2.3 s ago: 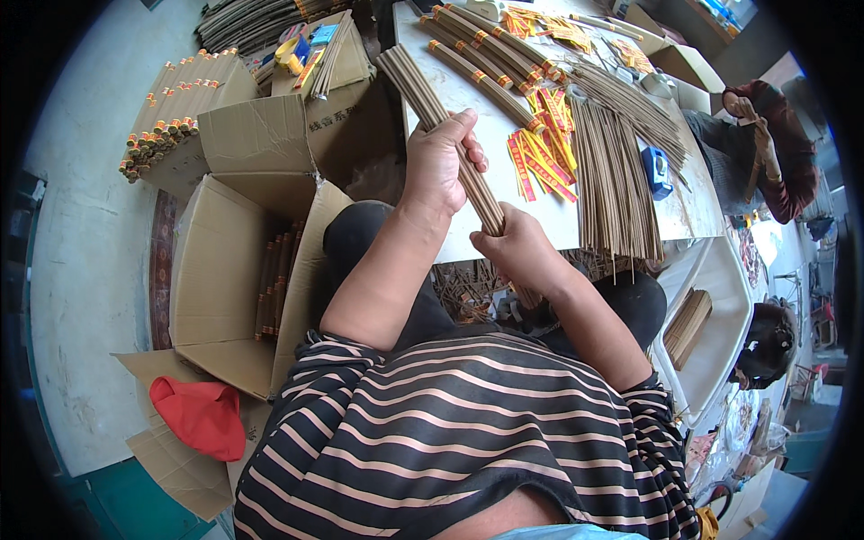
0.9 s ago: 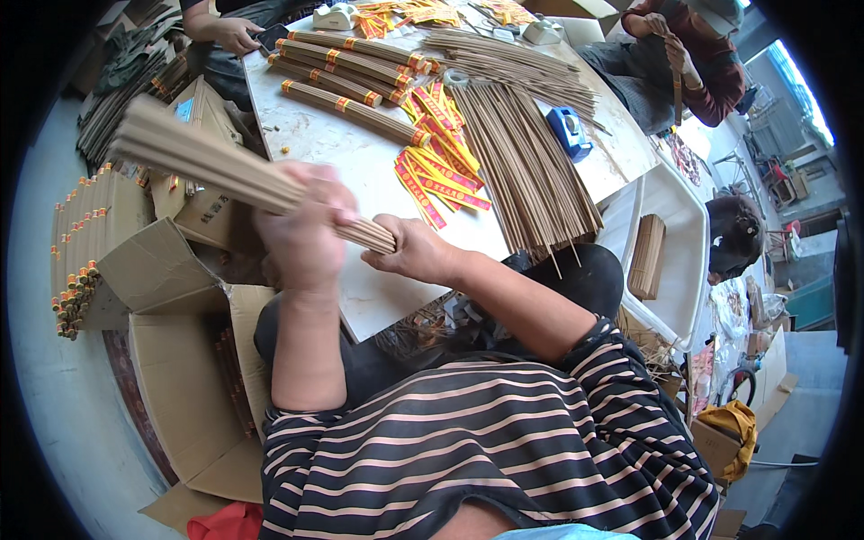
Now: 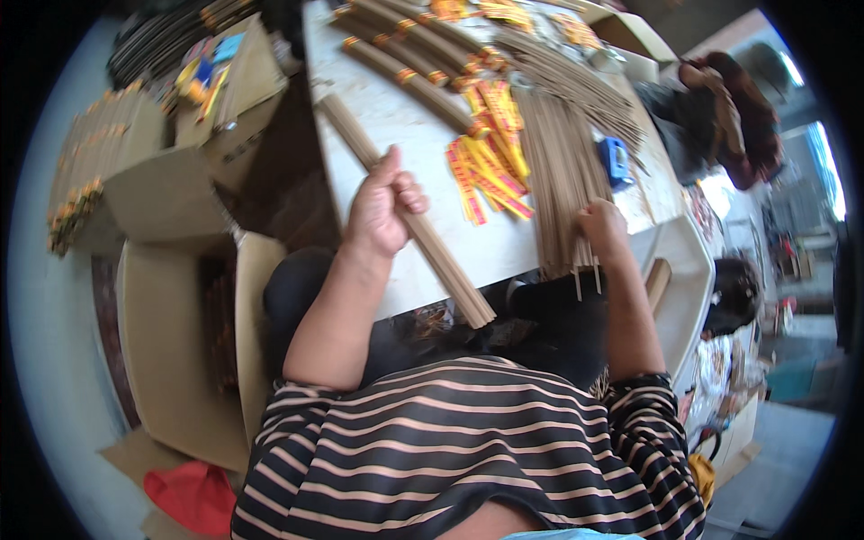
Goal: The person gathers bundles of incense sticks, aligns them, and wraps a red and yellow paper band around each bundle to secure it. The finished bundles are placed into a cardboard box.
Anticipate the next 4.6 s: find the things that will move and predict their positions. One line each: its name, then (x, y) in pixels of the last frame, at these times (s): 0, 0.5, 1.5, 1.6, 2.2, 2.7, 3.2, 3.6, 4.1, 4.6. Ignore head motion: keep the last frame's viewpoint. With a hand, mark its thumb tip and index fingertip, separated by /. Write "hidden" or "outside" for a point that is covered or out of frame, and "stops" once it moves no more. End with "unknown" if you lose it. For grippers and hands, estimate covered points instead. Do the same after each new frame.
bundle of brown incense sticks: (405, 209) (400, 202) (395, 209) (391, 209) (378, 184) (453, 100) (405, 150) (369, 209) (446, 169) (414, 172)
single incense stick: hidden (582, 195) (399, 202) (395, 201) hidden hidden hidden hidden hidden hidden
left hand: (389, 145)/(390, 175) (387, 145)/(394, 167) (368, 144)/(393, 175) (366, 143)/(392, 174) (393, 141)/(386, 157) (453, 138)/(439, 131) (451, 164)/(432, 170) (315, 109)/(316, 132) (95, 468)/(56, 378) unknown
right hand: (582, 212)/(587, 219) (585, 210)/(591, 214) (438, 248)/(429, 225) (436, 254)/(425, 229) (443, 249)/(433, 224) (486, 241)/(484, 227) (414, 263)/(422, 245) (414, 285)/(429, 276) (442, 270)/(457, 265) (420, 275)/(435, 270)

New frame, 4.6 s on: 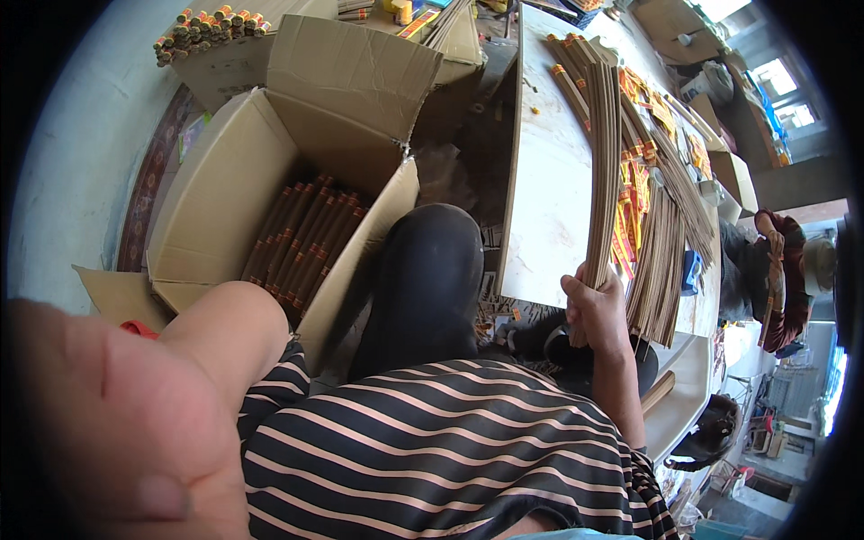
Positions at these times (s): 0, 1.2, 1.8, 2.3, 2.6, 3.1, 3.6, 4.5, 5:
bundle of brown incense sticks: (603, 202) (552, 159) (612, 215) (640, 203) (625, 183) (621, 176) (600, 229) (588, 209) (576, 212)
right hand: (565, 277)/(577, 279) (527, 262)/(538, 263) (568, 296)/(578, 301) (569, 287)/(575, 275) (562, 238)/(569, 234) (567, 262)/(572, 256) (568, 306)/(572, 304) (562, 285)/(567, 289) (560, 285)/(565, 290)

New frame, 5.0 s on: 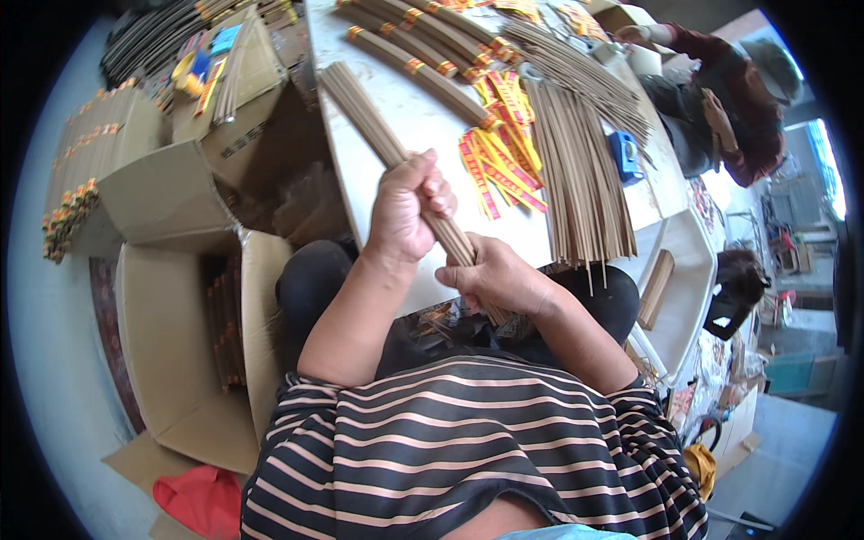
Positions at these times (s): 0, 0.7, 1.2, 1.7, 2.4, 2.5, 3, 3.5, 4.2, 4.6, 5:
bundle of brown incense sticks: (416, 192) (423, 191) (420, 193) (421, 194) (426, 192) (425, 193) (422, 193) (390, 171) (417, 107) (399, 172) (403, 189)
single incense stick: hidden hidden hidden (577, 191) (480, 184) (457, 185) hidden hidden hidden hidden hidden
left hand: (422, 146)/(415, 180) (418, 137)/(420, 165) (413, 136)/(414, 161) (412, 136)/(413, 160) (415, 133)/(420, 162) (410, 133)/(423, 159) (405, 133)/(418, 162) (412, 134)/(400, 151) (473, 145)/(459, 154) (416, 114)/(405, 127) (385, 110)/(383, 134)
right hand: (443, 279)/(457, 276) (578, 213)/(584, 219) (576, 213)/(585, 220) (578, 213)/(585, 217) (519, 235)/(514, 211) (490, 239)/(484, 212) (470, 252)/(457, 215) (490, 239)/(485, 213) (479, 254)/(491, 195) (439, 276)/(453, 268) (452, 269)/(468, 260)

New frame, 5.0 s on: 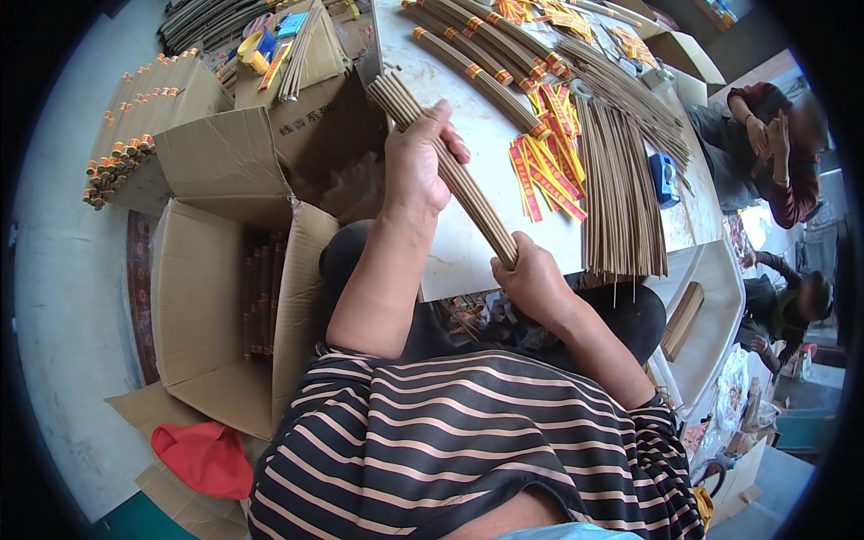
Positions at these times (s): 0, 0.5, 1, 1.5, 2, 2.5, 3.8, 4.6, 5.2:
left hand: (448, 105)/(444, 126) (453, 119)/(445, 145) (461, 140)/(453, 152) (455, 139)/(442, 152) (453, 142)/(441, 151) (455, 135)/(443, 151) (461, 141)/(456, 156) (459, 143)/(444, 153) (457, 133)/(457, 161)
right hand: (492, 263)/(508, 257) (468, 270)/(483, 264) (468, 271)/(479, 266) (466, 267)/(480, 264) (471, 274)/(480, 273) (471, 260)/(488, 257) (487, 238)/(500, 237) (472, 248)/(488, 246) (467, 257)/(480, 255)

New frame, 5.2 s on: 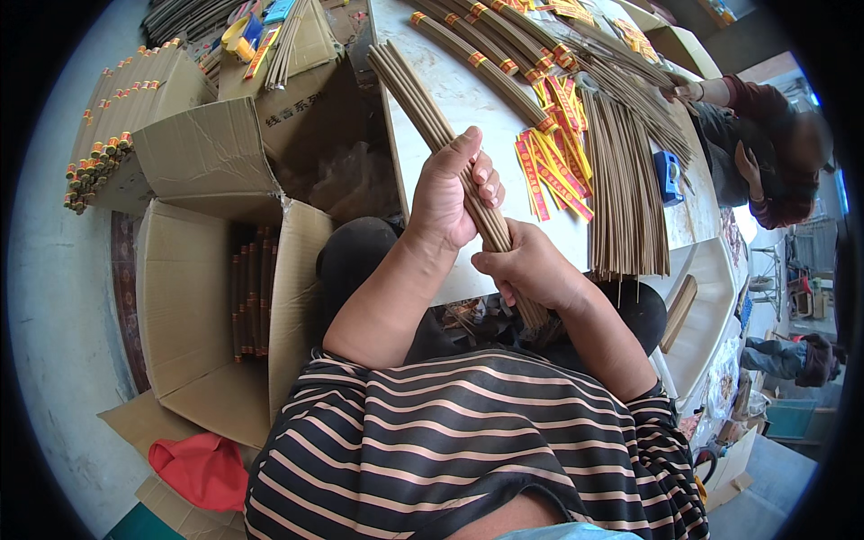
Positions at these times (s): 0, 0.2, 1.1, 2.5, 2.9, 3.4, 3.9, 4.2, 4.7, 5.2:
bundle of brown incense sticks: (466, 180) (451, 170) (451, 161) (462, 176) (462, 181) (446, 161) (451, 162) (452, 161) (427, 158) (438, 168)
single incense stick: hidden hidden hidden hidden hidden hidden hidden hidden (520, 222) (651, 218)
left hand: (469, 128)/(468, 158) (463, 121)/(459, 154) (461, 119)/(459, 151) (470, 128)/(462, 155) (467, 127)/(465, 155) (462, 120)/(461, 160) (464, 121)/(467, 154) (463, 120)/(465, 153) (409, 101)/(416, 133) (432, 109)/(429, 140)
right hand: (475, 260)/(489, 258) (473, 249)/(491, 230) (485, 237)/(498, 228) (474, 258)/(490, 243) (477, 273)/(488, 266) (491, 240)/(510, 228) (497, 240)/(509, 234) (494, 239)/(507, 234) (581, 293)/(588, 285) (649, 254)/(653, 258)

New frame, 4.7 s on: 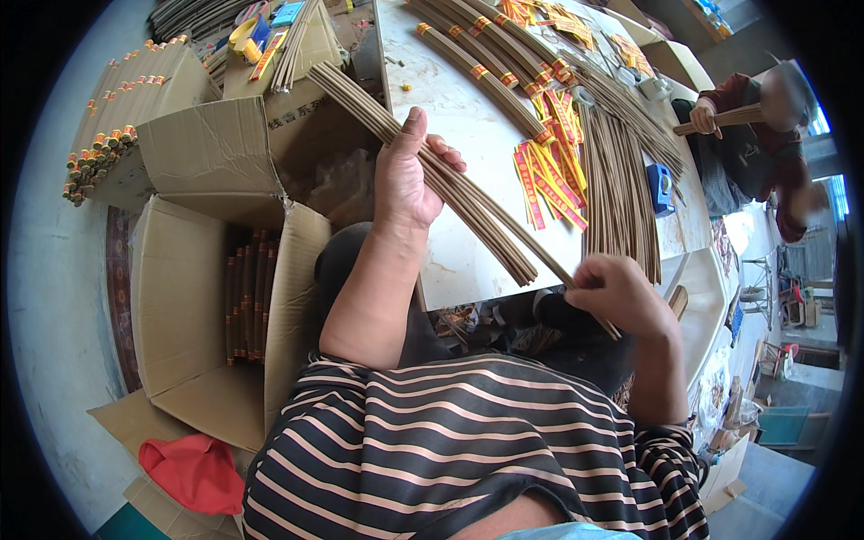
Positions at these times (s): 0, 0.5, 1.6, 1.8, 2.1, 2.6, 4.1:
bundle of brown incense sticks: (429, 165) (439, 174) (453, 190) (462, 196) (487, 204) (533, 137) (516, 160)
single incense stick: (516, 229) (643, 227) hidden hidden hidden hidden hidden
left hand: (414, 109)/(419, 140) (435, 117)/(432, 147) (436, 112)/(439, 144) (447, 115)/(448, 146) (486, 109)/(473, 144) (597, 157)/(567, 156) (608, 198)/(577, 210)
right hand: (575, 298)/(582, 291) (640, 262)/(644, 265) (462, 268)/(472, 265) (474, 277)/(479, 275) (497, 301)/(499, 295) (484, 203)/(484, 176) (474, 232)/(478, 206)

